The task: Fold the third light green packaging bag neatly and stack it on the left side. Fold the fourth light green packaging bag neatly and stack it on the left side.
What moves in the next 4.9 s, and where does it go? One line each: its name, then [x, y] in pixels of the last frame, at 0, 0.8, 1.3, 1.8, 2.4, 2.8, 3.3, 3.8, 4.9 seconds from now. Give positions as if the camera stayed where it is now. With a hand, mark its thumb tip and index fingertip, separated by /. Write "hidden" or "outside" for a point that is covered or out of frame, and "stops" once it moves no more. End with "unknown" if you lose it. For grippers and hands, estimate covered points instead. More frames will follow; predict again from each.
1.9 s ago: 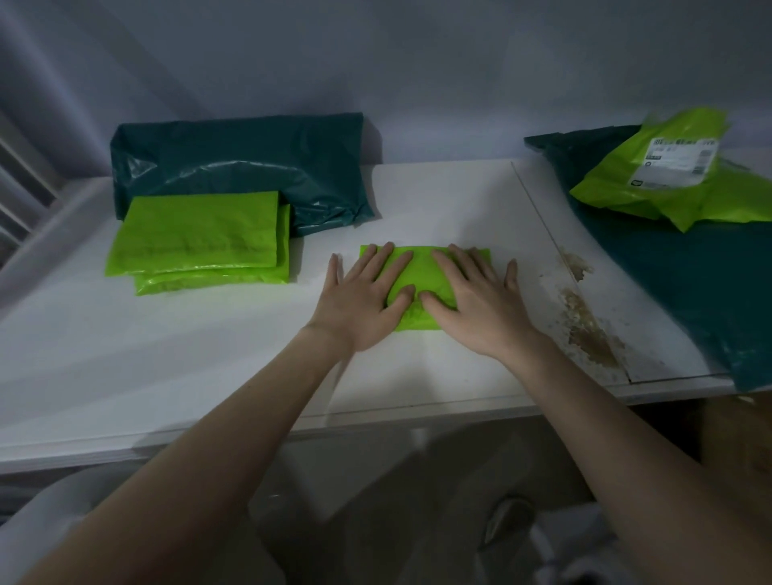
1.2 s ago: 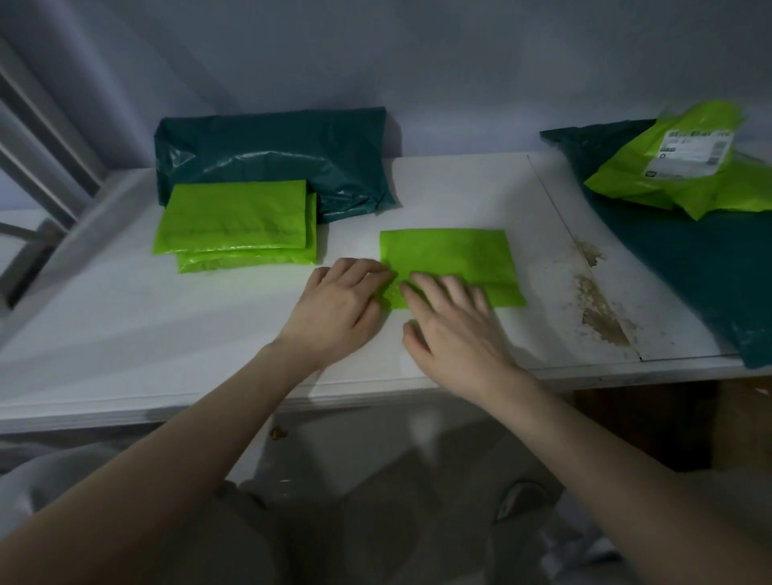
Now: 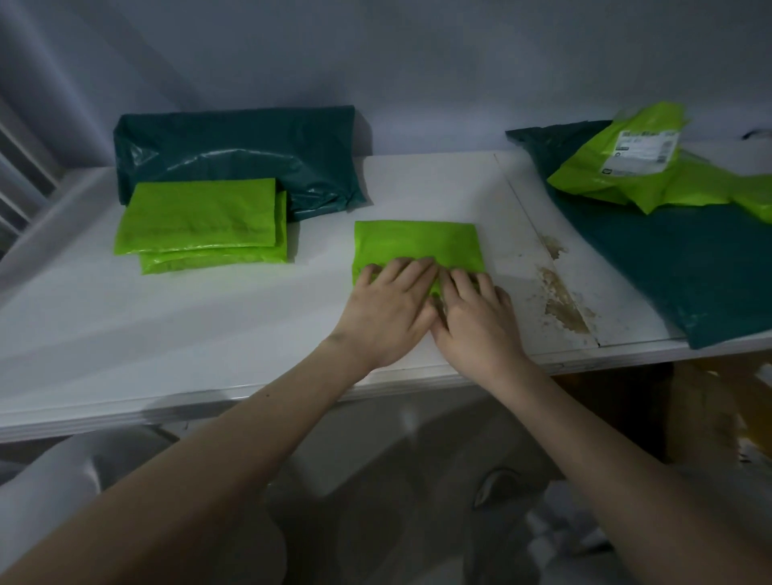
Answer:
light green packaging bag: [417, 257] [417, 261] [387, 222] [282, 179] [239, 217] [241, 221] [196, 220] stops
light green packaging bag with white labels: [627, 158] [627, 158] [627, 158] [627, 158] [627, 158] [627, 158] [627, 158] [627, 158] [606, 172]
left hand: [427, 302]/[422, 279] [395, 275]/[371, 240] [340, 237]/[319, 208] [185, 174]/[198, 151] [173, 211]/[163, 165] [186, 215]/[176, 177] [273, 147]/[261, 94] [545, 121]/[533, 75] [584, 179]/[572, 151]
right hand: [429, 308]/[445, 286] [460, 271]/[474, 255] [444, 222]/[442, 182] [295, 171]/[309, 155] [225, 215]/[223, 170] [217, 217]/[224, 182] [305, 154]/[313, 117] [617, 124]/[629, 92] [647, 186]/[665, 163]

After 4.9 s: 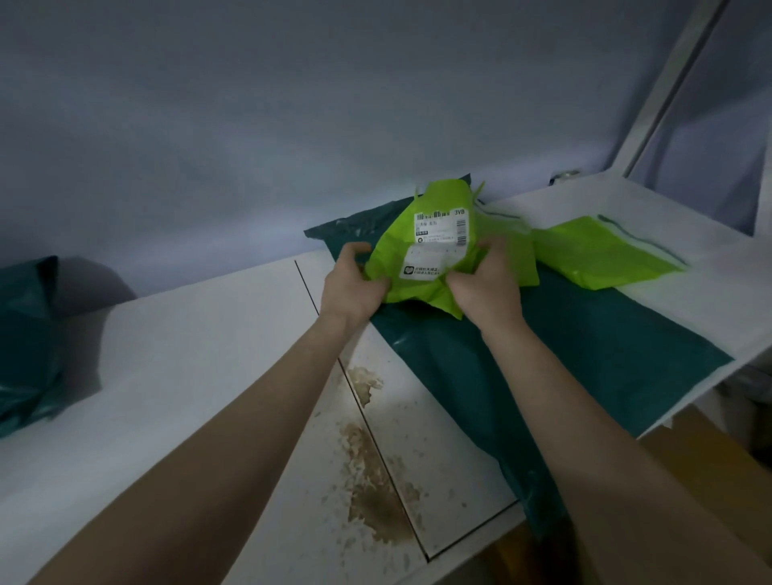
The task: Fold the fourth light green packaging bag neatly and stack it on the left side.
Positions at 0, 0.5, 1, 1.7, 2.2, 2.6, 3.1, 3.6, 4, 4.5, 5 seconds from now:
light green packaging bag with white labels: [427, 250] [368, 189] [177, 293] [133, 341] [145, 353] [149, 353] [164, 358] [164, 361] [177, 355] [177, 359] [170, 383]
left hand: [389, 277]/[370, 245] [297, 281]/[291, 219] outside outside outside outside outside outside outside outside outside
right hand: [452, 275]/[464, 246] [419, 258]/[418, 182] [160, 376]/[150, 333] [94, 392]/[87, 415] [74, 374]/[61, 407] [103, 374]/[111, 383] [133, 366]/[108, 385] [148, 364]/[115, 358] [179, 355]/[168, 354] [178, 364]/[171, 363] [103, 346]/[94, 368]

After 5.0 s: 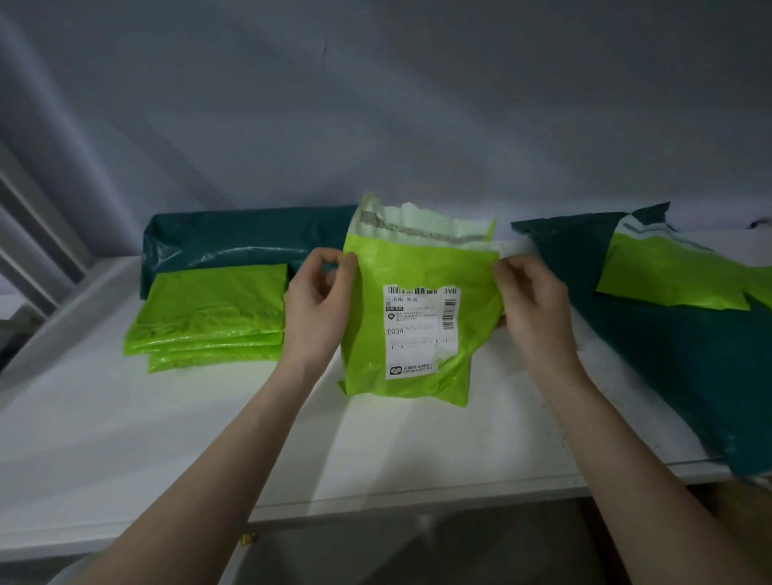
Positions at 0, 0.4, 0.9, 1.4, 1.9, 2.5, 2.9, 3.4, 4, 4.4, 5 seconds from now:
light green packaging bag with white labels: [416, 306] [419, 305] [414, 305] [404, 318] [433, 334] [428, 335] [429, 340] [428, 336] [429, 337] [429, 331] [429, 361]
left hand: [348, 254]/[353, 270] [346, 255]/[351, 268] [379, 305]/[387, 299] [373, 309]/[373, 305] [363, 331]/[361, 338] [355, 336]/[350, 347] [356, 340]/[350, 337] [379, 374]/[380, 333] [373, 316]/[369, 307] [370, 308]/[374, 308] [377, 307]/[385, 324]
right hand: [495, 259]/[491, 269] [499, 255]/[498, 272] [499, 296]/[492, 299] [469, 334]/[467, 344] [499, 352]/[498, 364] [491, 354]/[497, 360] [501, 354]/[506, 352] [451, 366]/[464, 341] [482, 336]/[491, 315] [482, 323]/[477, 324] [488, 299]/[483, 318]

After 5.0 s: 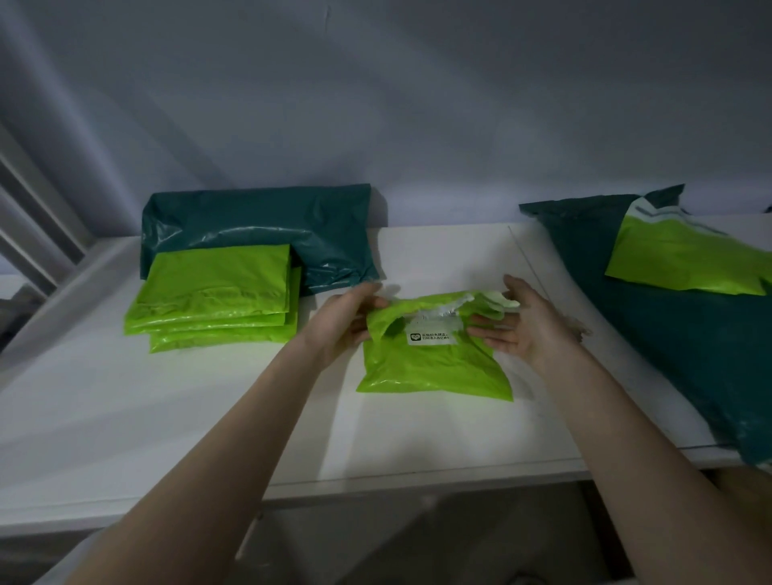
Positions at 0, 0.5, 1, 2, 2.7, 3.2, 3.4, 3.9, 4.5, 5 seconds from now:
left hand: [382, 288]/[389, 306] [393, 325]/[396, 307] [395, 353]/[390, 307] [412, 333]/[412, 291] [386, 329]/[394, 299] [364, 402]/[373, 373] [364, 406]/[368, 378] [387, 406]/[387, 366] stops
right hand: [495, 281]/[490, 301] [473, 324]/[471, 319] [478, 360]/[475, 319] [446, 330]/[458, 300] [417, 334]/[421, 302] [380, 401]/[390, 373] [379, 402]/[388, 369] [408, 401]/[417, 367] [459, 415]/[474, 373] [460, 423]/[491, 366]

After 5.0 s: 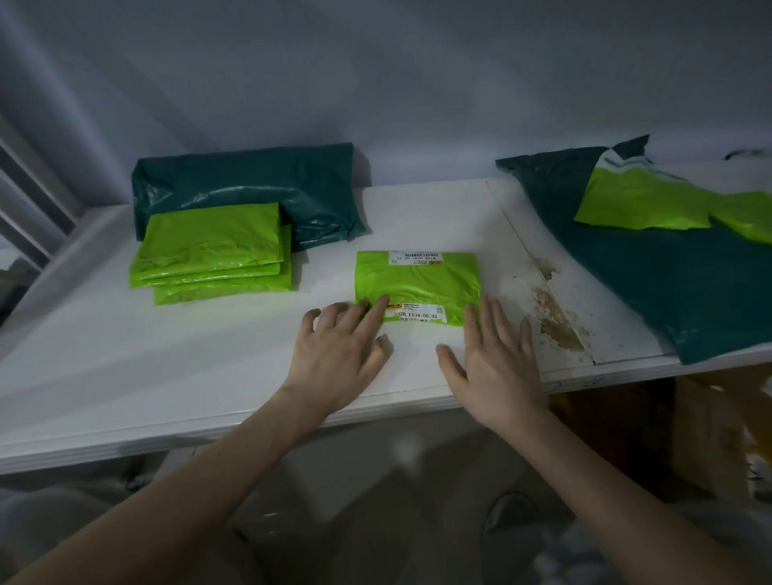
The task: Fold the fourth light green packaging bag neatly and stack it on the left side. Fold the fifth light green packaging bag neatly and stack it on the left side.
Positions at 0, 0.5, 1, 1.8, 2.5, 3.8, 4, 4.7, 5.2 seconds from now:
light green packaging bag with white labels: [417, 287] [419, 286] [409, 274] [239, 225] [253, 254] hidden hidden [207, 246] [207, 246]
light green packaging bag: [639, 194] [639, 194] [639, 194] [639, 194] [639, 194] [639, 194] [645, 196] [621, 152] [463, 131]
left hand: [379, 341]/[374, 305] [368, 285]/[354, 263] [356, 252]/[336, 250] [136, 191]/[148, 185] [199, 234]/[196, 206] [626, 181]/[603, 163] [616, 190]/[595, 183] [605, 145]/[565, 151] [453, 157]/[438, 137]
right hand: [442, 346]/[470, 302] [456, 293]/[466, 272] [449, 278]/[459, 230] [258, 201]/[249, 171] [209, 238]/[227, 206] [693, 196]/[725, 174] [676, 197]/[719, 183] [671, 192]/[703, 136] [524, 149]/[531, 141]

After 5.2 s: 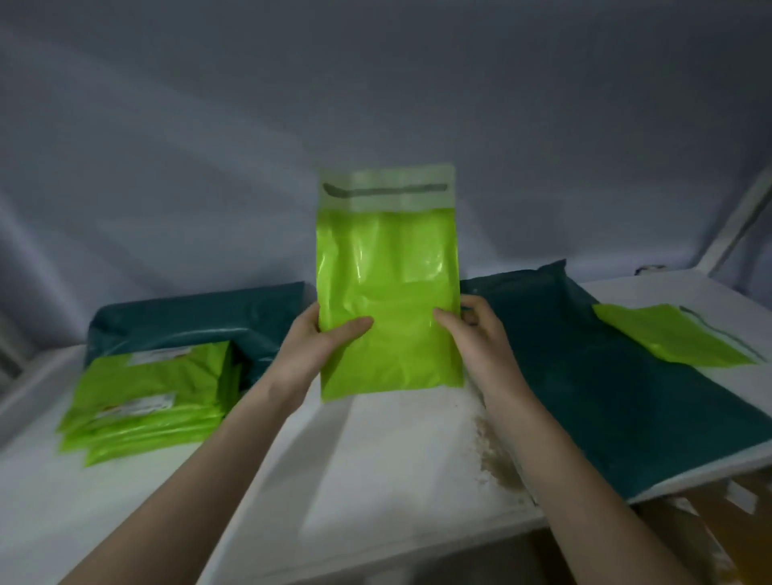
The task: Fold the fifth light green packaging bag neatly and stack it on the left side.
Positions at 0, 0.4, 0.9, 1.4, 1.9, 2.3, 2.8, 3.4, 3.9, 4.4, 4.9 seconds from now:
light green packaging bag: [388, 287] [325, 396] [332, 427] [325, 433] [333, 432] [341, 431] [343, 426] [359, 433] [357, 435] [359, 434] [349, 434]
left hand: [371, 321]/[362, 299] [292, 388]/[296, 391] [287, 410]/[268, 379] [322, 457]/[317, 411] [282, 420]/[272, 393] [286, 414]/[292, 410] [274, 402]/[296, 401] [306, 422]/[311, 397] [310, 423]/[313, 395] [323, 435]/[309, 386] [335, 422]/[336, 381]
right hand: [433, 311]/[439, 302] [367, 394]/[370, 386] [375, 398]/[401, 368] [330, 461]/[346, 410] [376, 420]/[385, 386] [386, 423]/[402, 397] [409, 388]/[390, 399] [387, 417]/[382, 390] [385, 441]/[379, 406] [375, 448]/[385, 419] [351, 413]/[365, 383]

